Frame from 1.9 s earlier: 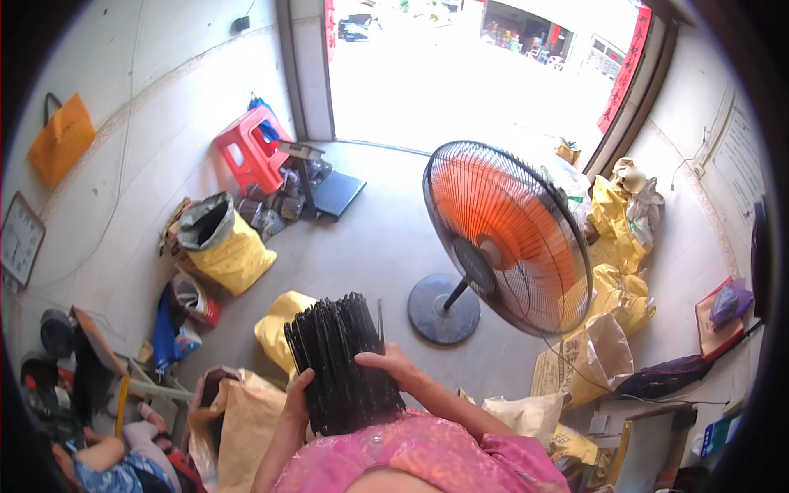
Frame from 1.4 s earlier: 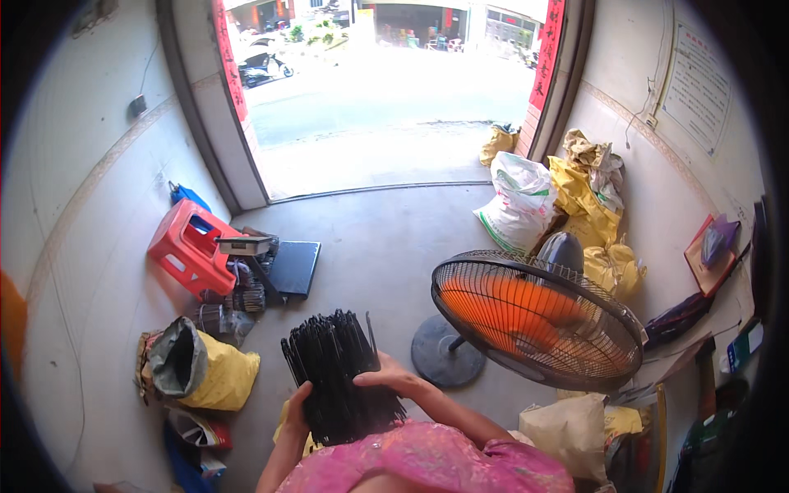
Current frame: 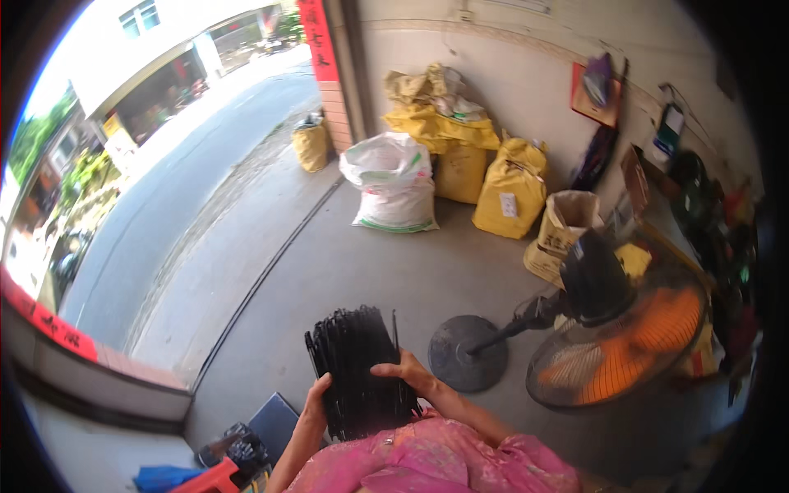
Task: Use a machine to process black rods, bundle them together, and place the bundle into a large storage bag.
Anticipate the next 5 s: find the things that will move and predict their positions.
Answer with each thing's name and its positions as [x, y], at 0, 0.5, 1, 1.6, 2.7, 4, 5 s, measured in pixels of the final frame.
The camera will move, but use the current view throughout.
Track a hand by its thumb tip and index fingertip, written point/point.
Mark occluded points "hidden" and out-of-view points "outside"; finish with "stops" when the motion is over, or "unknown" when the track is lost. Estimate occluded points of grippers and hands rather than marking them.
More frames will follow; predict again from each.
bundle of black rods: [361, 372] [349, 265] [429, 197] [443, 163] [471, 156] [574, 189] [565, 218]
left hand: [324, 375]/[345, 372] [326, 255]/[347, 261] [423, 185]/[437, 201] [434, 142]/[447, 163] [460, 141]/[471, 158] [573, 175]/[571, 189] [559, 205]/[552, 217]
right hand: [373, 368]/[366, 351] [360, 256]/[357, 247] [431, 195]/[442, 191] [443, 153]/[462, 158] [477, 146]/[489, 153] [581, 191]/[579, 202] [573, 212]/[572, 221]

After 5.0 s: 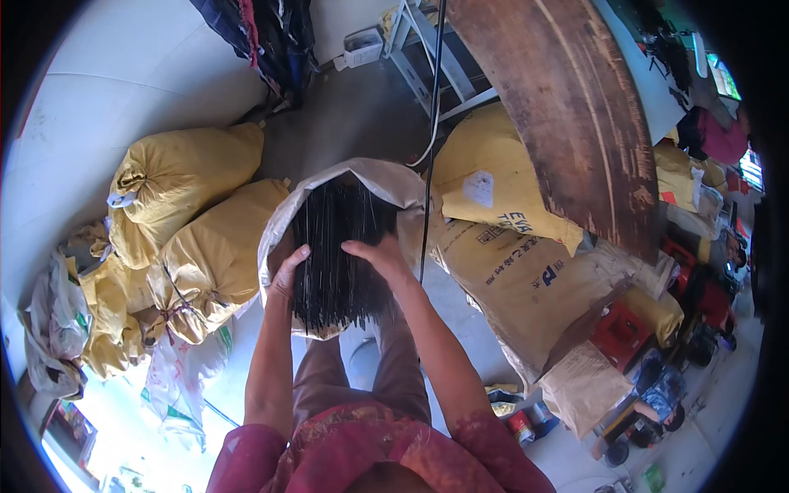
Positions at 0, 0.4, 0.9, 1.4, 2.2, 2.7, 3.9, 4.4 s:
bundle of black rods: [343, 256] [382, 310] [373, 304] [373, 241] [350, 248] [347, 241] [350, 227] hidden
brown paper sack with white lining: [349, 216] [349, 216] [349, 216] [349, 216] [354, 237] [346, 250] [333, 249] [327, 227]
left hand: [306, 249]/[316, 243] [367, 292]/[375, 299] [343, 291]/[337, 275] [354, 230]/[365, 229] [360, 305]/[364, 307] [383, 343]/[388, 353] [245, 182]/[245, 176] [261, 233]/[268, 215]
right hand: [348, 248]/[359, 226] [396, 297]/[400, 284] [375, 285]/[389, 265] [379, 214]/[376, 204] [352, 241]/[360, 219] [358, 241]/[369, 219] [377, 183]/[383, 180] [325, 207]/[326, 209]

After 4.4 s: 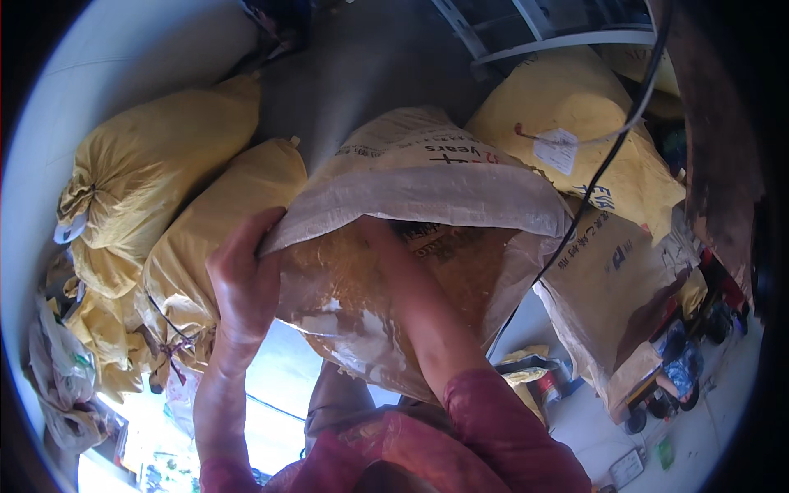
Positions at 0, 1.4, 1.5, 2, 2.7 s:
brown paper sack with white lining: [407, 246] [452, 270] [437, 270] [436, 260] [435, 253]
left hand: [272, 244]/[280, 213] [322, 206]/[303, 171] [339, 192]/[319, 156] [374, 201]/[346, 190] [372, 153]/[353, 151]
right hand: [351, 172]/[350, 172] [419, 289]/[434, 279] [460, 341]/[484, 335] [441, 311]/[451, 314] [443, 274]/[442, 266]

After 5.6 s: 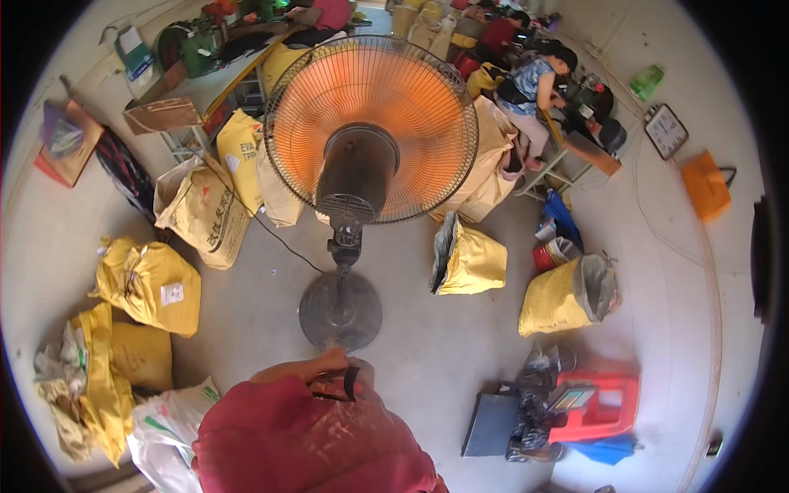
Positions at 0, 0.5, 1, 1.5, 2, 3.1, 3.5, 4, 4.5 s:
brown paper sack with blue logo: [280, 197] [280, 197] [280, 197] [280, 197] [280, 197] [280, 197] [287, 148] [290, 137] [295, 145]
left hand: [347, 364]/[341, 363] [387, 335]/[383, 337] [471, 289]/[468, 288] [472, 251]/[470, 251] [417, 197]/[415, 199] [369, 160]/[367, 165] [308, 123]/[302, 123] [322, 127]/[321, 128] [324, 121]/[325, 123]
right hand: [436, 480]/[443, 480] [472, 435]/[474, 436] [507, 409]/[509, 409] [533, 333]/[534, 333] [525, 251]/[526, 251] [437, 105]/[437, 104] [363, 78]/[362, 79] [300, 96]/[298, 98] [267, 130]/[268, 132]

